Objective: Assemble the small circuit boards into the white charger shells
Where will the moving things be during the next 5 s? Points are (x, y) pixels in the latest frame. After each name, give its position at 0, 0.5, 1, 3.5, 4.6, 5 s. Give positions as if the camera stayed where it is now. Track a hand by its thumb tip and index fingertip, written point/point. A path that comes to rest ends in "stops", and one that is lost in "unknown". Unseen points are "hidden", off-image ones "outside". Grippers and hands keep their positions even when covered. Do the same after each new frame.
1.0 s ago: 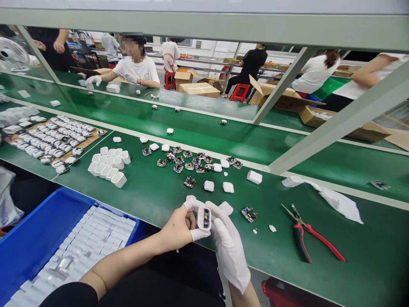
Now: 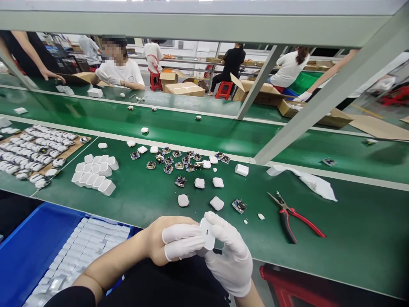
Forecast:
white charger shell with board inside: (207, 234) (204, 225) (196, 223) (151, 132) stops
white-capped circuit board: (183, 200) (183, 200) (183, 200) (183, 200) (191, 199) (197, 203)
left hand: (186, 253)/(206, 242) (192, 243)/(204, 233) (191, 237)/(203, 213) (157, 188)/(162, 178) (138, 153)/(135, 148) (137, 149)/(135, 146)
right hand: (202, 238)/(211, 228) (199, 229)/(202, 214) (196, 225)/(198, 216) (205, 223)/(203, 211) (180, 202)/(186, 190) (197, 201)/(192, 193)

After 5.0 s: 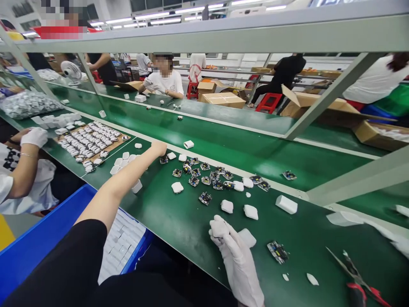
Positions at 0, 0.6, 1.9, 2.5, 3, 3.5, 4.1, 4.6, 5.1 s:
white-capped circuit board: (219, 228) (233, 237) (222, 233) (220, 239) (164, 169) (154, 175) stops
white charger shell: hidden hidden (204, 230) (203, 233) (207, 224) stops
small bare circuit board: (289, 176) (289, 176) (289, 176) (289, 176) (289, 176) (289, 176) (221, 148) hidden hidden
white-capped circuit board: hidden hidden hidden hidden hidden hidden hidden (257, 199) (238, 238)
left hand: (167, 154)/(165, 151) (152, 164)/(149, 159) (209, 249)/(215, 218) (215, 247)/(222, 227) (169, 176)/(167, 170) (197, 169)/(195, 166) (215, 152)/(212, 148) (251, 192)/(244, 200) (217, 229)/(216, 243)
right hand: (224, 230)/(218, 218) (245, 234)/(227, 227) (228, 236)/(225, 223) (228, 239)/(220, 220) (238, 239)/(228, 230) (223, 235)/(222, 231) (223, 235)/(224, 227) (249, 244)/(253, 223) (237, 244)/(238, 225)

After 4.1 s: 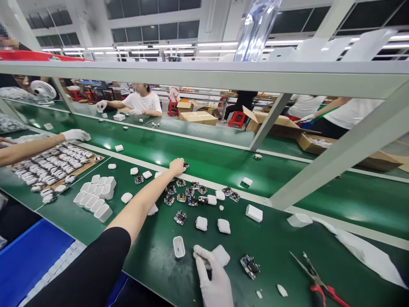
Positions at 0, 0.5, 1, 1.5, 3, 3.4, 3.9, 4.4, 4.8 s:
white charger shell: (179, 247) (179, 247) (178, 244) (180, 246) (184, 259) stops
white-capped circuit board: hidden (221, 212) (204, 257) (195, 254) (182, 254) (182, 253) (183, 252) (182, 254) (184, 255)
left hand: (188, 167)/(186, 164) (214, 206)/(210, 214) (183, 251)/(184, 267) (173, 259)/(180, 231) (177, 268)/(186, 247) (178, 268)/(186, 247) (178, 267)/(186, 246) (178, 268)/(186, 246) (177, 197)/(183, 185)
right hand: (192, 256)/(195, 246) (215, 261)/(220, 237) (202, 265)/(205, 242) (197, 252)/(196, 239) (181, 260)/(179, 237) (182, 262)/(185, 237) (183, 257)/(183, 243) (184, 259)/(181, 243) (186, 260)/(186, 242)

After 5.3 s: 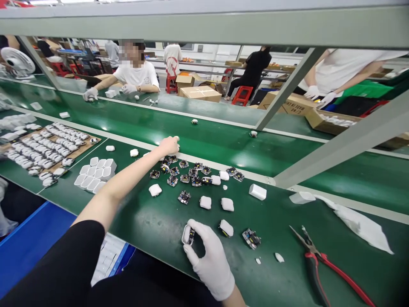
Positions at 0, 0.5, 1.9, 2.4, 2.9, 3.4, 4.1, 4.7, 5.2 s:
white charger shell: (187, 235) (174, 241) (166, 233) (164, 232) (157, 242) hidden hidden hidden hidden
white charger cap: (175, 139) hidden hidden hidden hidden (162, 226) stops
left hand: (181, 150)/(180, 144) (179, 246)/(186, 215) (186, 247)/(191, 217) (186, 246)/(194, 218) (186, 248)/(192, 223) outside/(198, 242) (190, 289)/(196, 242) (194, 287)/(202, 238) (193, 285)/(195, 241)
right hand: (191, 242)/(189, 224) (189, 241)/(188, 225) (190, 240)/(187, 225) (192, 244)/(186, 240) (194, 244)/(189, 238) (181, 278)/(180, 288) (184, 271)/(188, 275) (198, 244)/(194, 264) (195, 252)/(180, 251)

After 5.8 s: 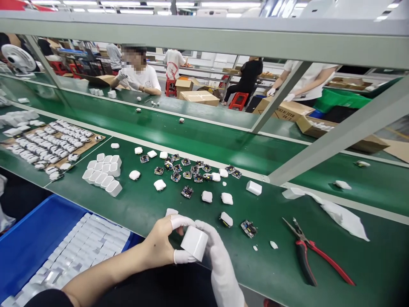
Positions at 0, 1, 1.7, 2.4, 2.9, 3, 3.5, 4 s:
white charger shell: (194, 243) (215, 154) (187, 145) stops
white charger shell: hidden hidden (113, 185) (189, 228) (190, 231) stops
white-capped circuit board: (207, 197) (207, 197) (206, 194) (206, 209) (205, 228) (206, 228) (209, 229) (194, 232)
left hand: (196, 261)/(195, 227) (176, 222)/(177, 197) (137, 192)/(132, 179) (191, 237)/(192, 220) (187, 243)/(192, 224) (187, 242)/(192, 223) (178, 237)/(201, 214) (190, 244)/(192, 210)
right hand: (207, 242)/(192, 225) (216, 160)/(219, 158) (207, 204)/(204, 193) (204, 214)/(209, 195) (205, 230)/(203, 216) (206, 232)/(205, 216) (210, 232)/(212, 214) (197, 239)/(198, 215)

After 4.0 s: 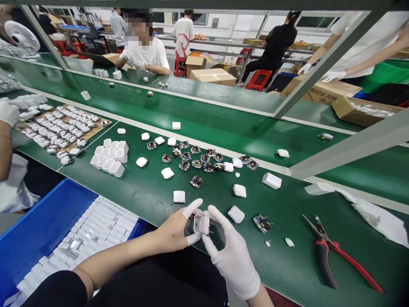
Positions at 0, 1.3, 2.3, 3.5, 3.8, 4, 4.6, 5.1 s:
white charger shell: (199, 224) (198, 223) (199, 224) (204, 253) (225, 231) (232, 224) (238, 225) (232, 222)
white charger cap: (283, 153) (283, 153) (283, 153) (283, 153) (283, 153) (215, 130) (228, 179) hidden
left hand: (198, 235)/(202, 201) (198, 235)/(203, 198) (200, 236)/(204, 198) (206, 271)/(220, 213) (218, 156)/(220, 148) (218, 132)/(217, 126) (223, 182)/(224, 174) (231, 232)/(257, 212)
right hand: (206, 231)/(209, 208) (207, 231)/(195, 203) (200, 224)/(202, 217) (203, 247)/(202, 250) (218, 230)/(224, 222) (224, 223)/(233, 214) (226, 224)/(238, 213) (237, 211)/(230, 210)

